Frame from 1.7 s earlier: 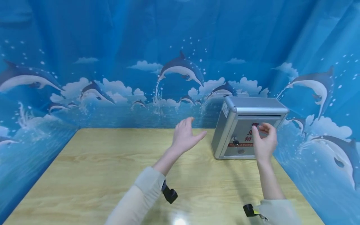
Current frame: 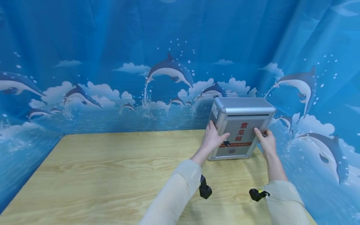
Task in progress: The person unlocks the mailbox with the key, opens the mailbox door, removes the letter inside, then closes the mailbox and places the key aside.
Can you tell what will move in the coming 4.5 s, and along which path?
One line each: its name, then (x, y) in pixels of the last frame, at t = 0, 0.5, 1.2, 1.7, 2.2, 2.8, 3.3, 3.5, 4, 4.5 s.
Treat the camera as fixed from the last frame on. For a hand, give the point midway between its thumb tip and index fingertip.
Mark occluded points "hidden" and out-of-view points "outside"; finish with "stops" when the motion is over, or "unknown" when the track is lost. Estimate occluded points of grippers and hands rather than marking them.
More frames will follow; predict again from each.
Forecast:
silver metal mailbox: (240, 129) (240, 129) (240, 129) (240, 130) (240, 130) (238, 126) (234, 124) (232, 124) (224, 123) (212, 121)
black-headed key: (227, 143) (227, 143) (227, 143) (227, 143) (227, 143) (224, 140) (219, 139) (217, 138) (209, 138) (196, 137)
left hand: (219, 126) (217, 126) (217, 128) (216, 128) (215, 128) (214, 124) (209, 122) (207, 122) (199, 122) (186, 120)
right hand: (260, 127) (258, 127) (256, 128) (257, 128) (256, 128) (256, 124) (252, 122) (250, 122) (243, 122) (230, 121)

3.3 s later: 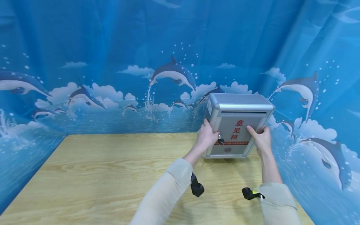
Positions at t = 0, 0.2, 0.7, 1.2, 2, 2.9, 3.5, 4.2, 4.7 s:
silver metal mailbox: (236, 127) (235, 127) (227, 126) (215, 123) (194, 125) (178, 129) (174, 131) stops
black-headed key: (221, 141) (219, 141) (211, 141) (198, 139) (178, 141) (162, 145) (159, 147) stops
left hand: (211, 125) (209, 125) (201, 124) (188, 122) (169, 125) (153, 130) (150, 131) stops
right hand: (254, 125) (252, 125) (245, 125) (232, 124) (212, 122) (195, 127) (192, 129) stops

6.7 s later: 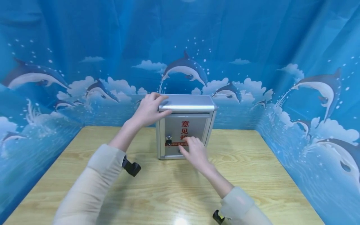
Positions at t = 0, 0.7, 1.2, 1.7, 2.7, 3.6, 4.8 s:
black-headed key: (168, 142) (168, 142) (167, 142) (167, 141) (170, 142) (173, 147) (190, 165)
right hand: (180, 144) (168, 143) (167, 144) (167, 143) (166, 140) (170, 150) (188, 165)

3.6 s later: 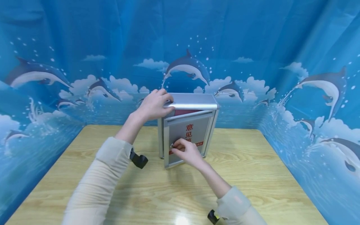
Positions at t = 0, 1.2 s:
black-headed key: (175, 146) (192, 164)
right hand: (172, 149) (190, 164)

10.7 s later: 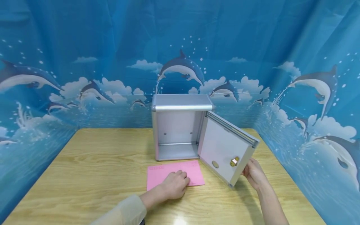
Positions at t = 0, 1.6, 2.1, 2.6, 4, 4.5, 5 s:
left hand: (185, 185) (182, 159) (170, 135) (161, 115) (163, 107) stops

